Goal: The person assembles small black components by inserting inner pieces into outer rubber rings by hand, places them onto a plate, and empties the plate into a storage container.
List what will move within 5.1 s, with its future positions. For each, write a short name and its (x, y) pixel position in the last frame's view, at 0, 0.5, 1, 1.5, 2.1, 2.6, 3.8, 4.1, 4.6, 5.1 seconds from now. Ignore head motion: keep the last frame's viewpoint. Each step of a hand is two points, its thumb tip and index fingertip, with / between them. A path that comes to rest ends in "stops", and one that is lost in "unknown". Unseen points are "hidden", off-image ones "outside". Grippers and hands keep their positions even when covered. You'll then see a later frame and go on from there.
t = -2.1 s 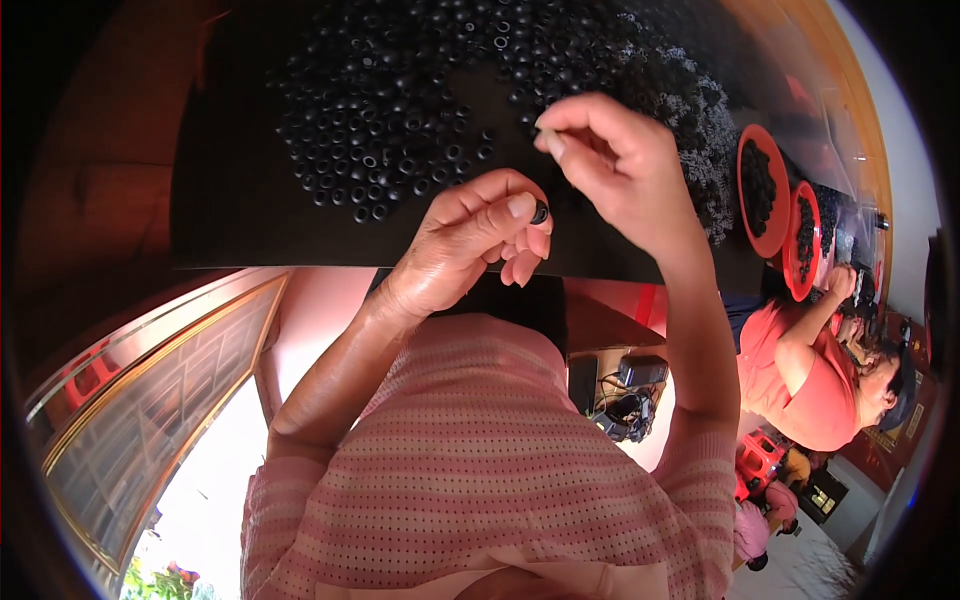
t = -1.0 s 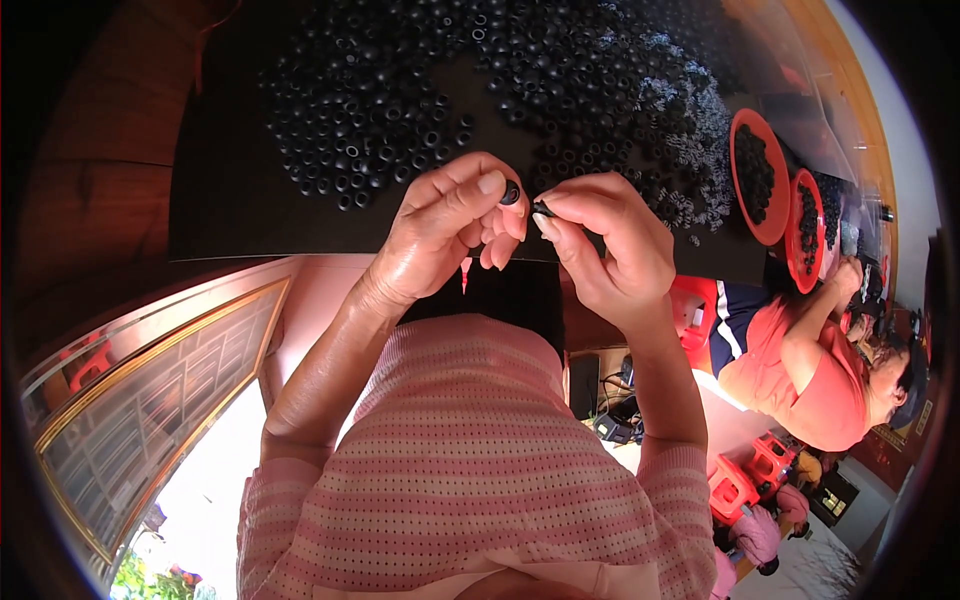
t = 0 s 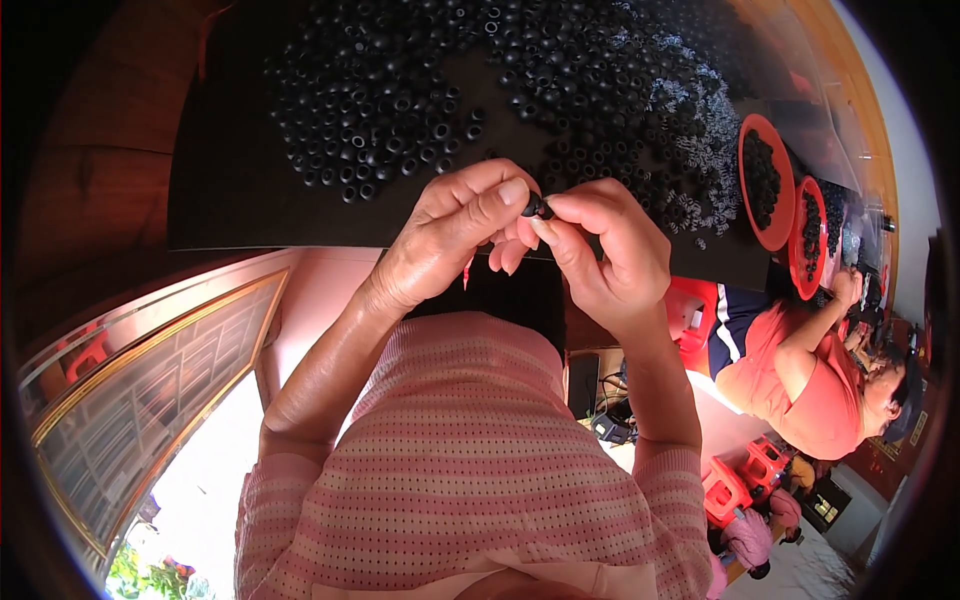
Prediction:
black rubber ring: (531, 204) (540, 214) (540, 214) (529, 234) (522, 234) (518, 225) hidden hidden hidden hidden
left hand: (511, 175)/(537, 209) (527, 186)/(539, 223) (532, 190)/(536, 232) (516, 198)/(507, 250) (515, 187)/(512, 257) (511, 177)/(512, 242) (550, 225)/(514, 270) (551, 233)/(514, 273) (560, 263)/(512, 271) (563, 268)/(518, 275)
right hand: (545, 213)/(555, 197) (547, 228)/(570, 216) (537, 238)/(560, 218) (510, 255)/(536, 221) (511, 255)/(532, 224) (519, 244)/(545, 218) (677, 184)/(681, 169) (634, 211)/(663, 168) (585, 197)/(590, 165) (516, 180)/(535, 159)

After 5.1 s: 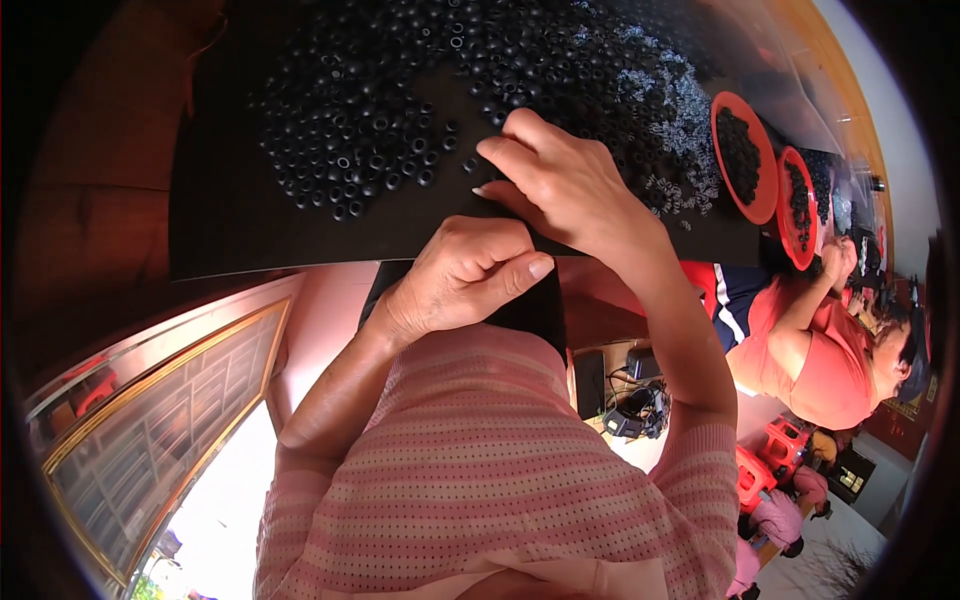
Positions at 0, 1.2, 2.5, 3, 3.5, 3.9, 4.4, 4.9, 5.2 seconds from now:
black rubber ring: (470, 165) (495, 204) (493, 201) (488, 200) (510, 203) (516, 209) (516, 210) (506, 204) (501, 205)
left hand: (548, 263)/(507, 274) (482, 179)/(505, 208) (476, 178)/(508, 196) (472, 179)/(506, 187) (494, 185)/(518, 207) (504, 194)/(515, 224) (503, 191)/(513, 224) (488, 184)/(510, 209) (481, 180)/(512, 203)
right hand: (496, 184)/(511, 163) (591, 149)/(597, 137) (548, 165)/(542, 156) (503, 189)/(508, 181) (533, 149)/(528, 125) (533, 89)/(534, 86) (472, 85)/(473, 82) (510, 149)/(504, 137) (525, 181)/(520, 181)

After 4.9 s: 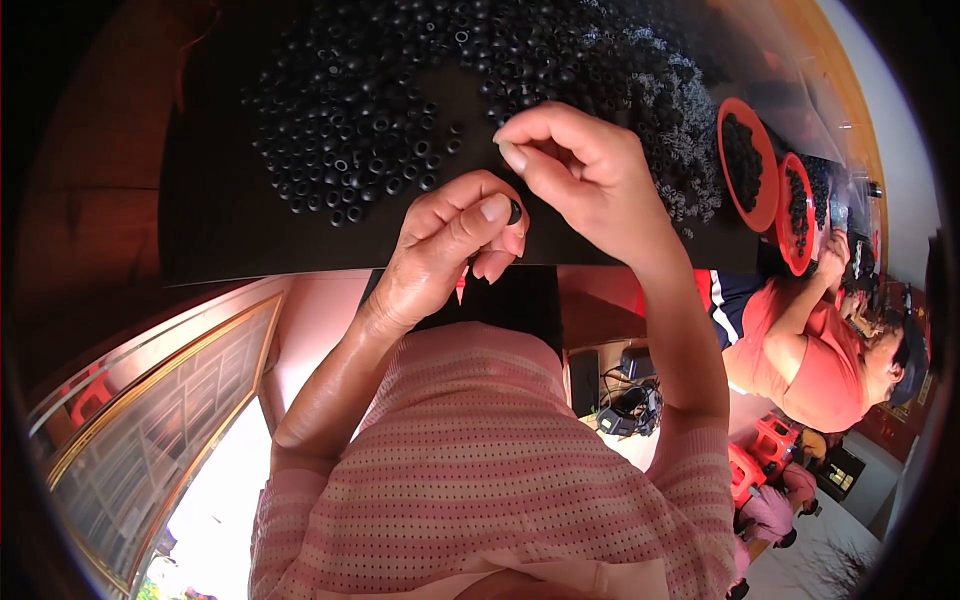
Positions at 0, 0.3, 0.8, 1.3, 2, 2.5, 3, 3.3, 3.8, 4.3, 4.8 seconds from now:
black rubber ring: (511, 211) (508, 212) (512, 216) (514, 225) (515, 229) (517, 235) (518, 233) (522, 240) (517, 228) hidden hidden
small black inner plug: hidden hidden (527, 207) (531, 211) (534, 229) (531, 242) hidden hidden hidden hidden hidden
left hand: (495, 193)/(516, 219) (489, 188)/(519, 212) (493, 183)/(522, 214) (496, 192)/(523, 232) (500, 197)/(522, 234) (501, 197)/(518, 243) (498, 192)/(511, 252) (507, 202)/(513, 254) (504, 195)/(507, 253) (479, 178)/(483, 264) (529, 215)/(500, 276)
right hand: (518, 156)/(513, 143) (536, 193)/(530, 192) (544, 210)/(527, 201) (541, 220)/(535, 206) (534, 237)/(538, 219) (530, 251)/(543, 224) (524, 252)/(534, 199) (514, 256)/(516, 209) (519, 232)/(549, 233) (682, 167)/(695, 162) (663, 146)/(665, 126)

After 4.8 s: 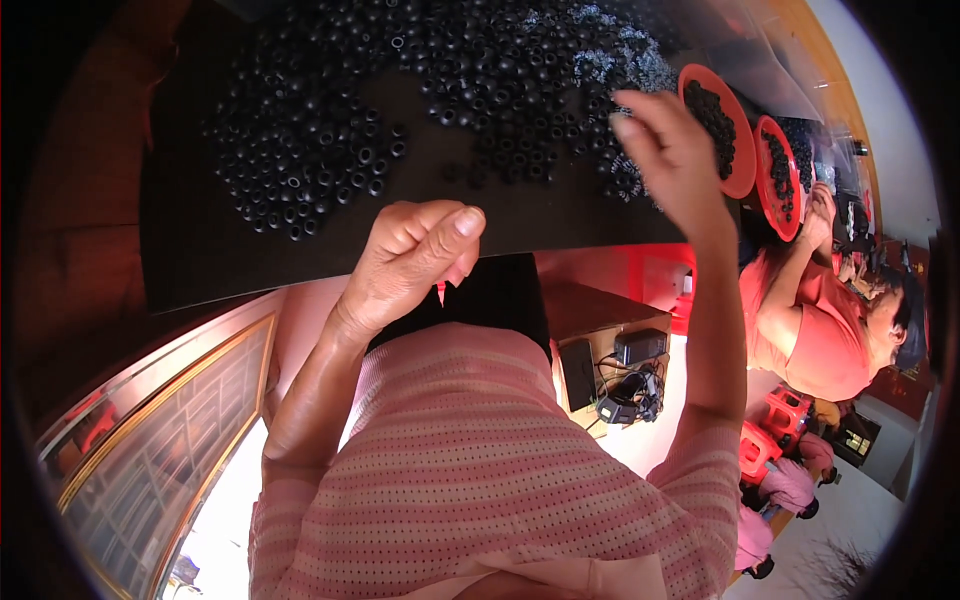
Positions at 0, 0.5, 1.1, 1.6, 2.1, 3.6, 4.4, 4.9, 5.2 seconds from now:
black rubber ring: hidden hidden (439, 114) (462, 122) (445, 185) (452, 196) (460, 200) stops
left hand: (471, 205)/(456, 270) (491, 222)/(465, 276) (484, 210)/(468, 267) (458, 196)/(474, 252) (415, 162)/(462, 170) (439, 186)/(465, 196) (451, 187)/(470, 203) stops
right hand: (621, 121)/(622, 100) (469, 97)/(465, 73) (457, 123)/(441, 96) (473, 133)/(474, 115) (465, 191)/(460, 173) (553, 130)/(553, 112) (572, 106)/(558, 92) (565, 102)/(554, 87) (574, 94)/(574, 87)

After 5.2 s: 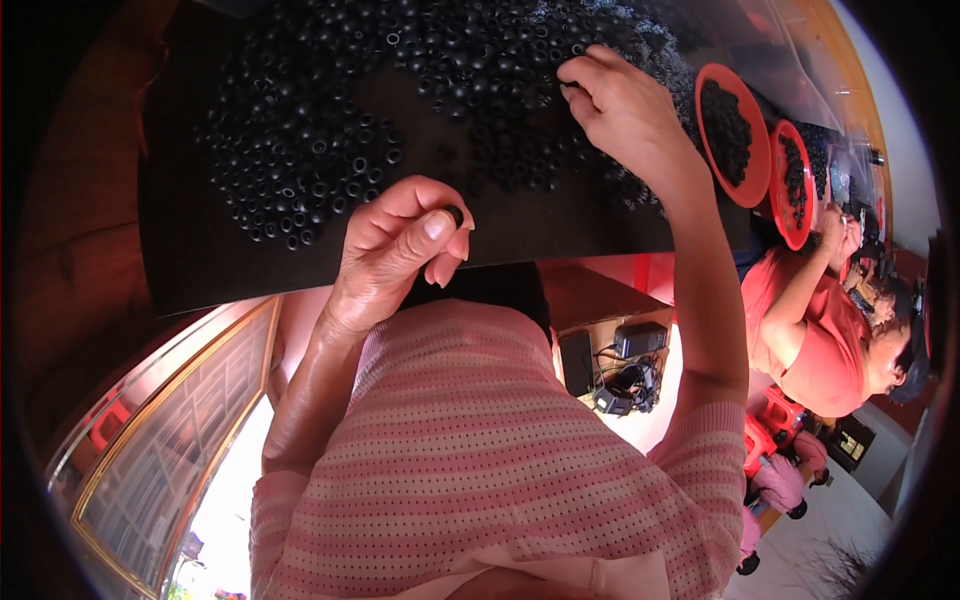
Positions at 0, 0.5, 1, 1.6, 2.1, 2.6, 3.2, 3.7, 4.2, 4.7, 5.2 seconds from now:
black rubber ring: (453, 216) (452, 216) (439, 204) (435, 198) (429, 194) (429, 197) (433, 201) (428, 202) (432, 210) (440, 218) (448, 219)
small metal spring: hidden (565, 85) (440, 180) (437, 177) hidden hidden hidden hidden hidden hidden hidden
small black inner plug: hidden hidden hidden hidden hidden hidden hidden (432, 131) (450, 197) (445, 222) (453, 224)
left hand: (440, 207)/(463, 217) (442, 206)/(463, 218) (414, 191)/(450, 199) (407, 188)/(448, 190) (399, 185)/(442, 184) (406, 187)/(450, 195) (411, 189)/(451, 198) (401, 190)/(446, 198) (404, 189)/(449, 207) (414, 191)/(457, 236) (419, 187)/(461, 235)
right hand: (576, 91)/(576, 84) (578, 95)/(574, 81) (452, 187)/(453, 185) (448, 191)/(450, 191) (446, 209)/(434, 183) (474, 129)/(459, 101) (471, 109)/(459, 103) (445, 138)/(441, 125) (471, 204)/(457, 187) (463, 231)/(448, 214) (467, 231)/(459, 211)

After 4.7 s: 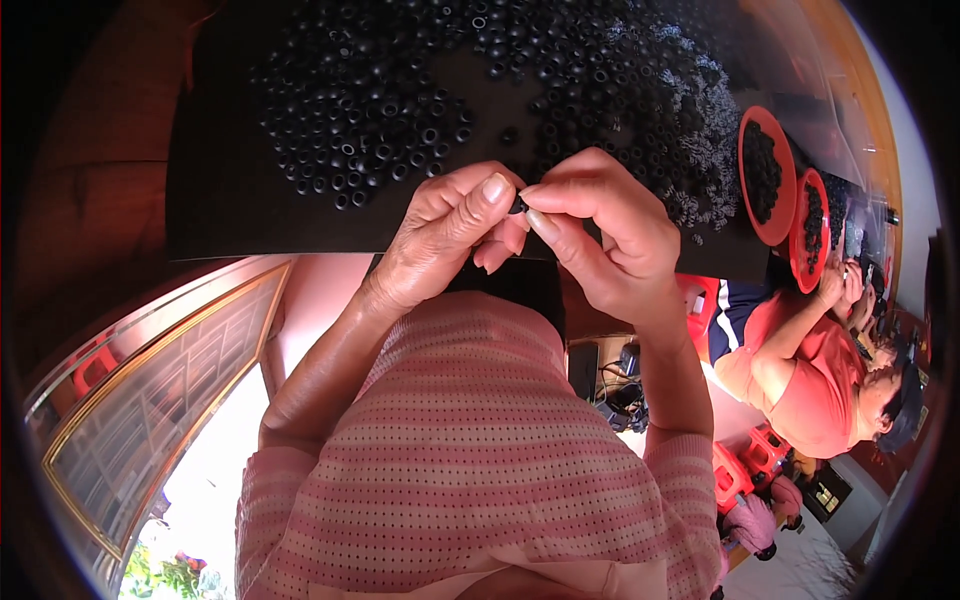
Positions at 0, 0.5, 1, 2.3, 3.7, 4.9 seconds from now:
black rubber ring: (513, 201) (520, 203) (527, 209) (525, 238) (535, 228) (544, 240)
small black inner plug: (523, 204) (529, 208) (538, 214) (535, 247) (543, 240) hidden
left hand: (497, 168)/(522, 222) (503, 166)/(525, 222) (509, 171)/(520, 232) (524, 235)/(526, 246) (527, 217)/(536, 232) (533, 220)/(521, 266)
right hand: (536, 217)/(530, 197) (539, 218)/(541, 196) (542, 215)/(548, 199) (532, 256)/(545, 230) (531, 245)/(549, 238) (528, 251)/(540, 212)

